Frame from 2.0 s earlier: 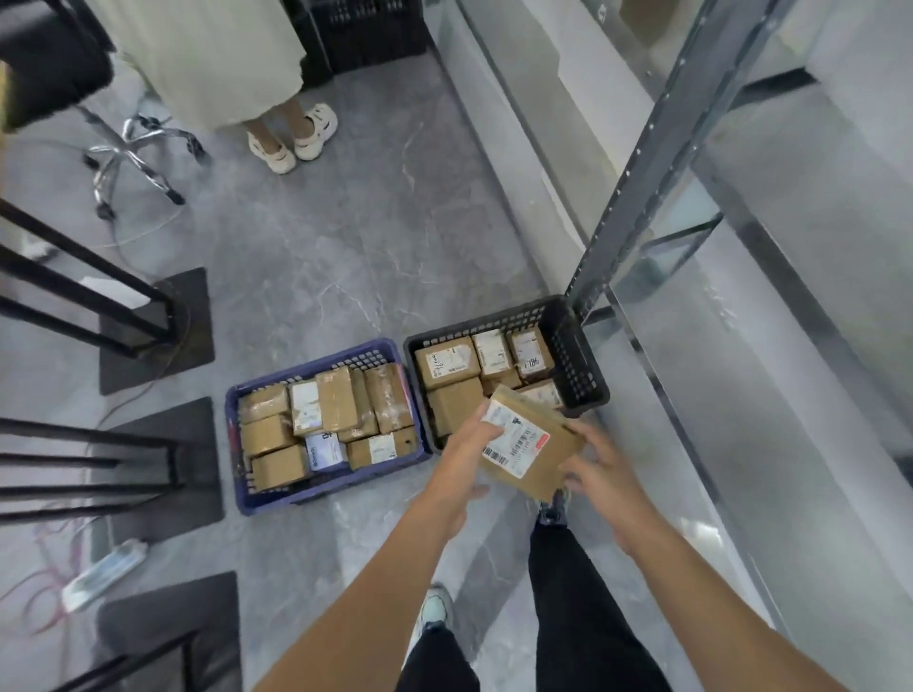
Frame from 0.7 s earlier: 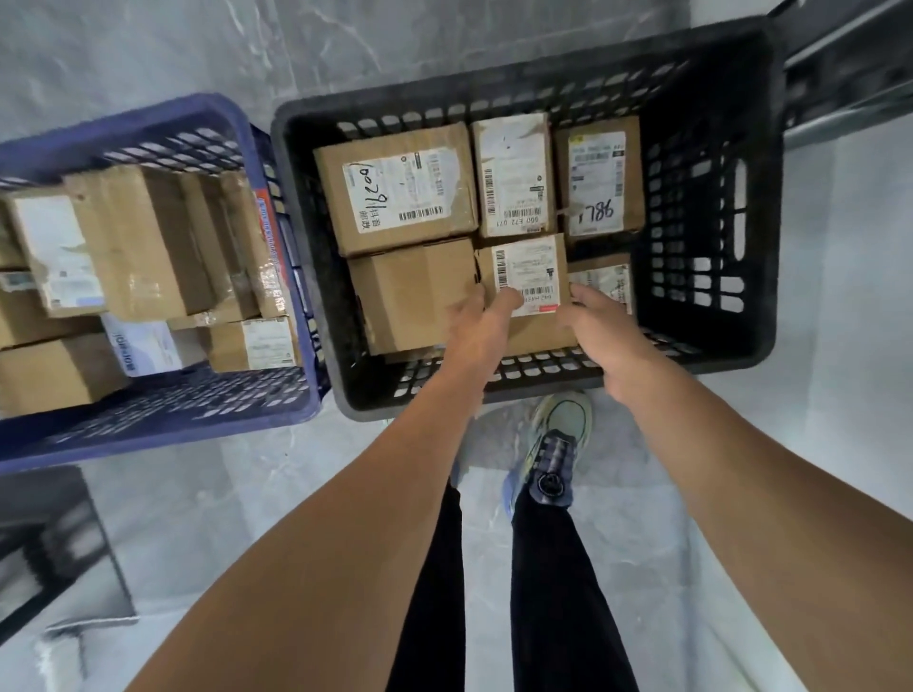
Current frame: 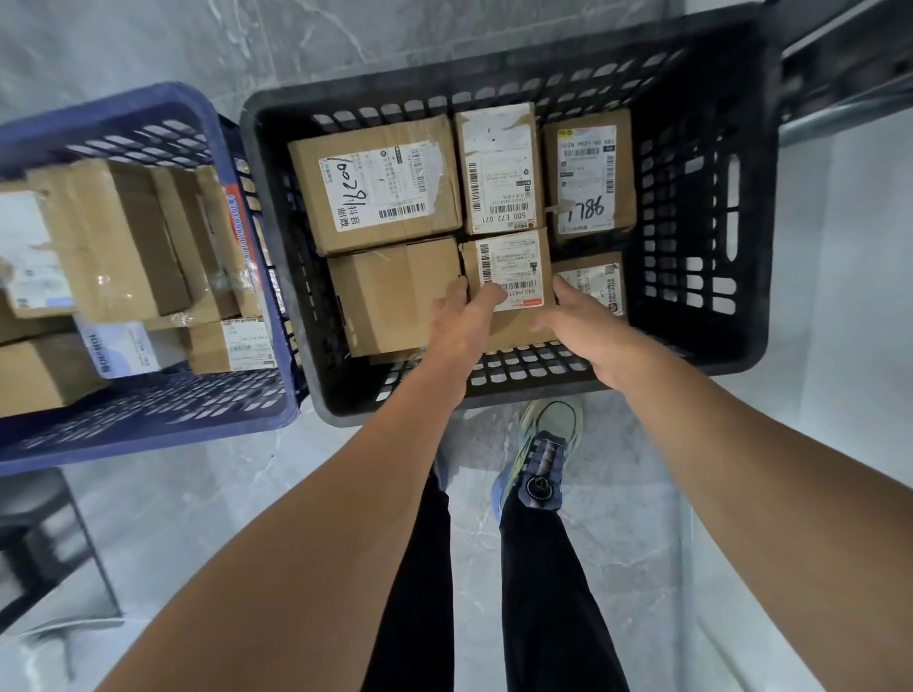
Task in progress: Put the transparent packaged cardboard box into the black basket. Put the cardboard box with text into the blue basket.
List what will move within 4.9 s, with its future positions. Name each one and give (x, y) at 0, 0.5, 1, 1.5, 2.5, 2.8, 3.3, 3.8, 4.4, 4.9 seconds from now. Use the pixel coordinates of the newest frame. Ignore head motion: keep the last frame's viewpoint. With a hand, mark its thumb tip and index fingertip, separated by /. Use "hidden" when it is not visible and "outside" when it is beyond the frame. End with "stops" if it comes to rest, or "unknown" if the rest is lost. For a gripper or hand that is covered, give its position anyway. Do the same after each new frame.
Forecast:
left hand: (510, 285)/(493, 279) (504, 272)/(477, 264) unknown
right hand: (527, 323)/(532, 272) (580, 275)/(593, 235) unknown

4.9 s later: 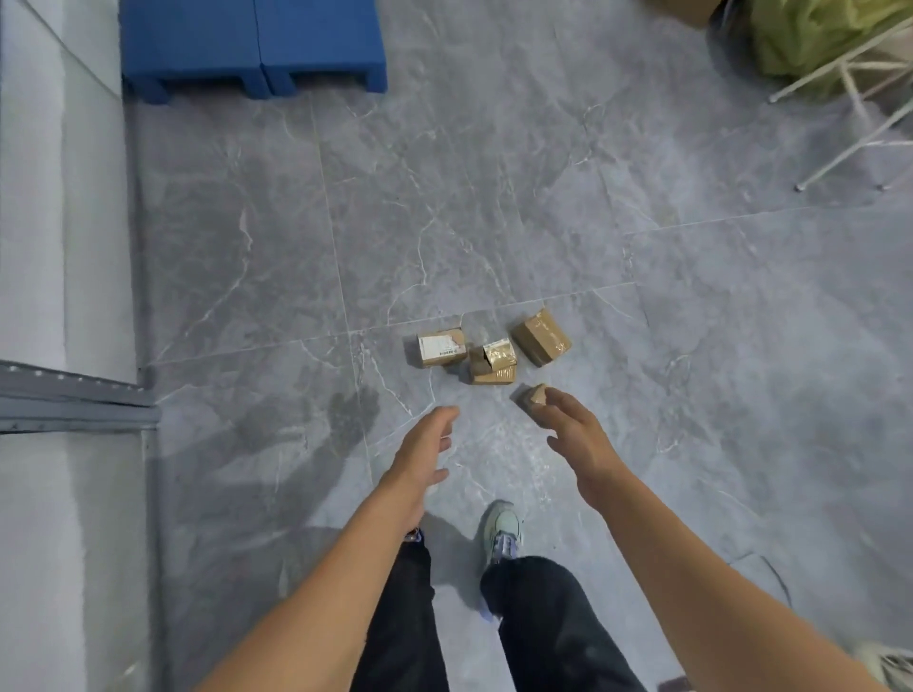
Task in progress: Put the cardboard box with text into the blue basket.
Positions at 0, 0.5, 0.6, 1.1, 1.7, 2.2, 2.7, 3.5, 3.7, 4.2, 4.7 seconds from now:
taped cardboard box with handwritten characters on label: (495, 357) (495, 357) (495, 357) (498, 356) (475, 321) (355, 358) outside hidden hidden hidden hidden
left hand: (454, 411)/(457, 415) (480, 351)/(481, 361) (484, 347)/(488, 356) (481, 337)/(492, 345) (449, 313)/(461, 316) (303, 397)/(331, 363) outside unknown
right hand: (536, 408)/(533, 397) (525, 345)/(524, 350) (523, 336)/(522, 342) (500, 323)/(500, 348) (492, 292)/(477, 306) (378, 313)/(346, 348) outside unknown

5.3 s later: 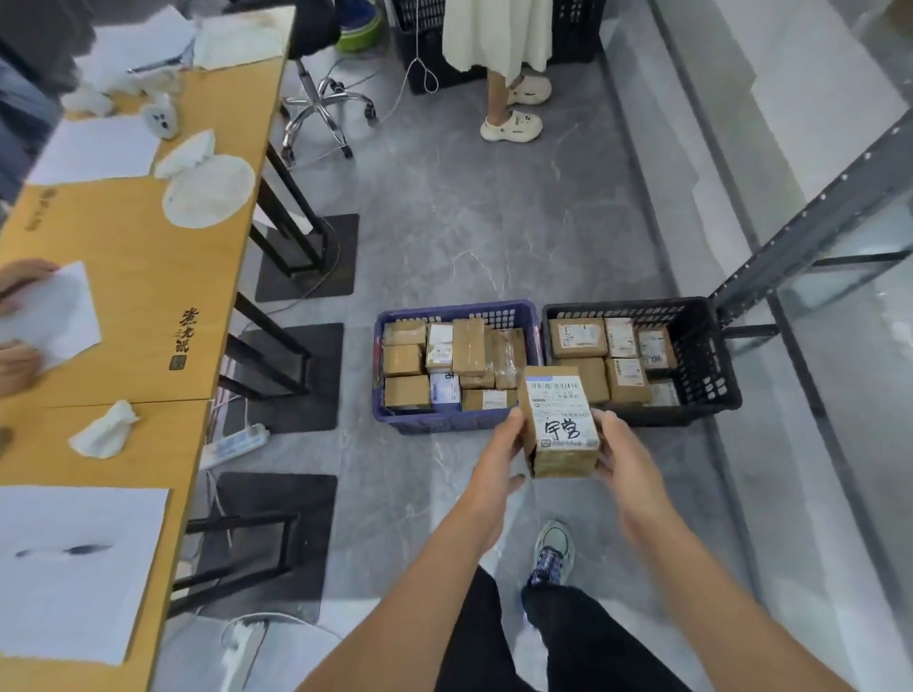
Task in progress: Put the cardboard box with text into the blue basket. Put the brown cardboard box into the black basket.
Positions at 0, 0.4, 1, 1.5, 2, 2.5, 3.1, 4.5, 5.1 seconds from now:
taped cardboard box with handwritten characters on label: (559, 421) (520, 369) (487, 354) (496, 370) (490, 387) (483, 394) (482, 391) (482, 391) hidden
left hand: (520, 410)/(539, 415) (493, 350)/(503, 367) (464, 329)/(463, 346) (476, 353)/(479, 369) (477, 374)/(475, 391) (468, 383)/(462, 402) (465, 366)/(469, 381) (743, 161)/(741, 198) outside
right hand: (603, 412)/(573, 412) (551, 360)/(532, 363) (503, 342)/(494, 347) (506, 356)/(505, 367) (510, 379)/(506, 381) (492, 383)/(502, 386) (500, 368)/(506, 370) (877, 240)/(881, 273) outside

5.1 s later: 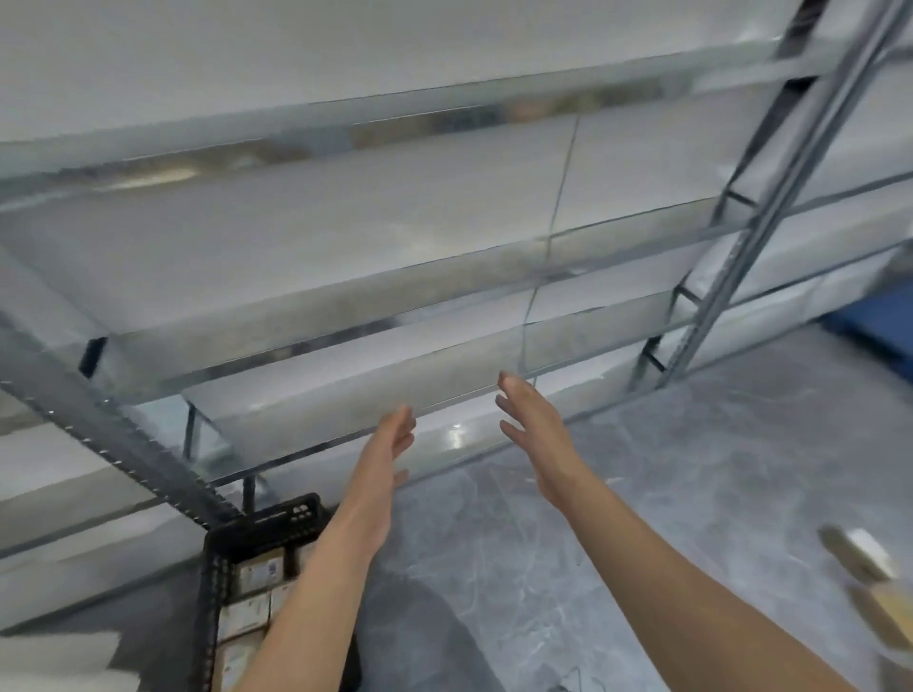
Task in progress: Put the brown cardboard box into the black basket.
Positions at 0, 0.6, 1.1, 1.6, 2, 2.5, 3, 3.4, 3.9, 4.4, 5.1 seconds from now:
flat cardboard box with torn white label: (865, 555) (865, 555) (865, 555) (865, 555) (865, 555) (865, 555) (865, 555) (871, 560) (883, 549) outside outside
left hand: (401, 409)/(418, 409) (731, 394)/(736, 407) outside/(906, 453) outside outside outside outside/(899, 531) (897, 530)/(871, 544) (893, 511)/(882, 523) outside outside
right hand: (505, 381)/(498, 374) (815, 410)/(789, 402) outside outside outside outside outside outside/(909, 573) outside outside outside

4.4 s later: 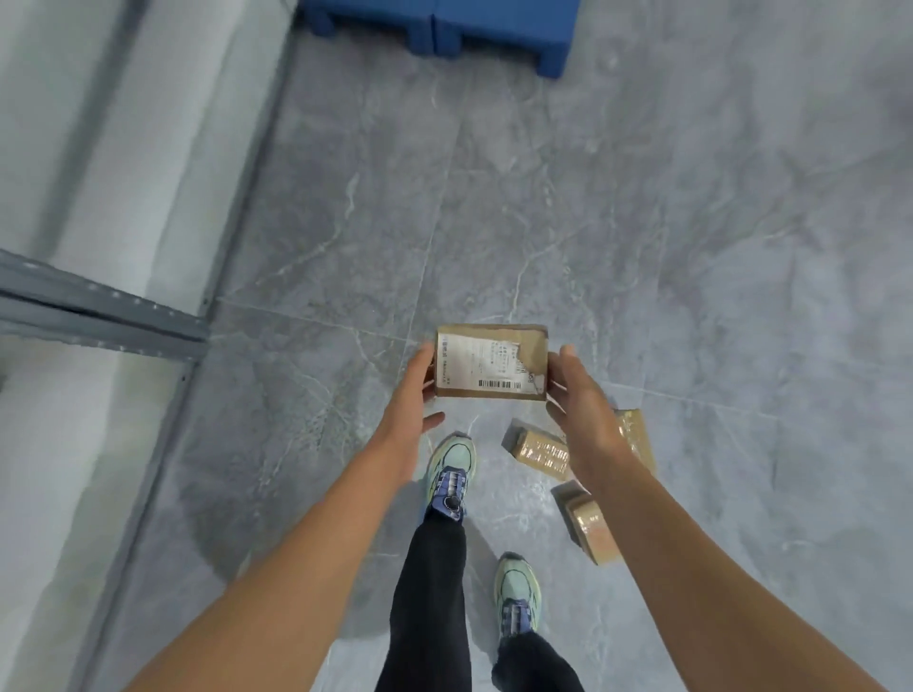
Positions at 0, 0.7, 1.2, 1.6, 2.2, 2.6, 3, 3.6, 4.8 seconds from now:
flat cardboard box with torn white label: (491, 361) hidden hidden hidden hidden hidden hidden hidden outside

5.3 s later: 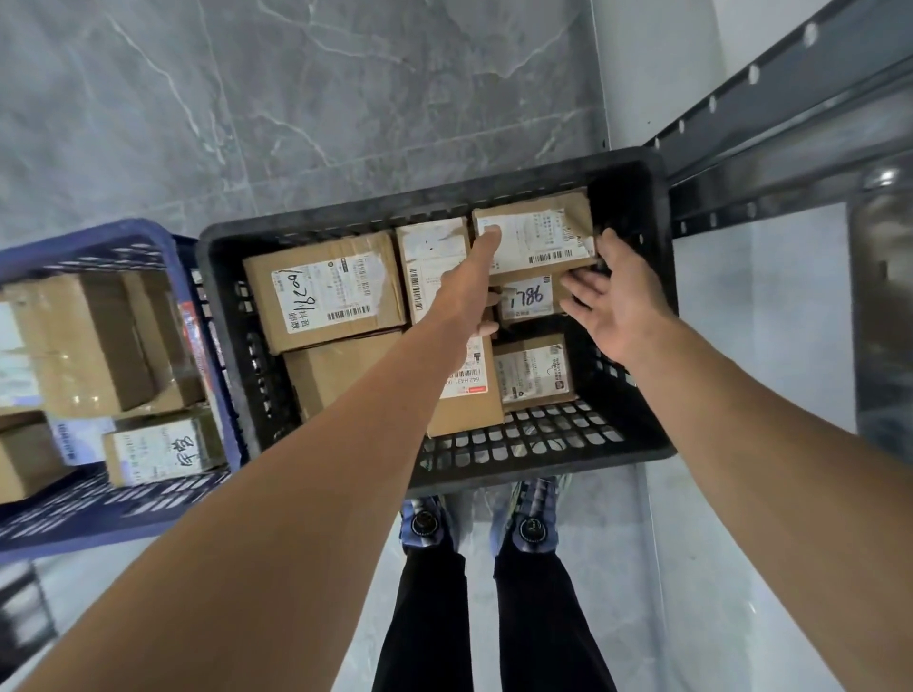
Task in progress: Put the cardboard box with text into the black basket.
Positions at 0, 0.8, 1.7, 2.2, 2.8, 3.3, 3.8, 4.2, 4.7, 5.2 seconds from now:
flat cardboard box with torn white label: (535, 235) (545, 262) (545, 262) (545, 262) hidden hidden hidden hidden hidden hidden
left hand: (496, 229)/(504, 257) (474, 233)/(475, 259) unknown
right hand: (598, 236)/(578, 245) (630, 261)/(618, 270) unknown

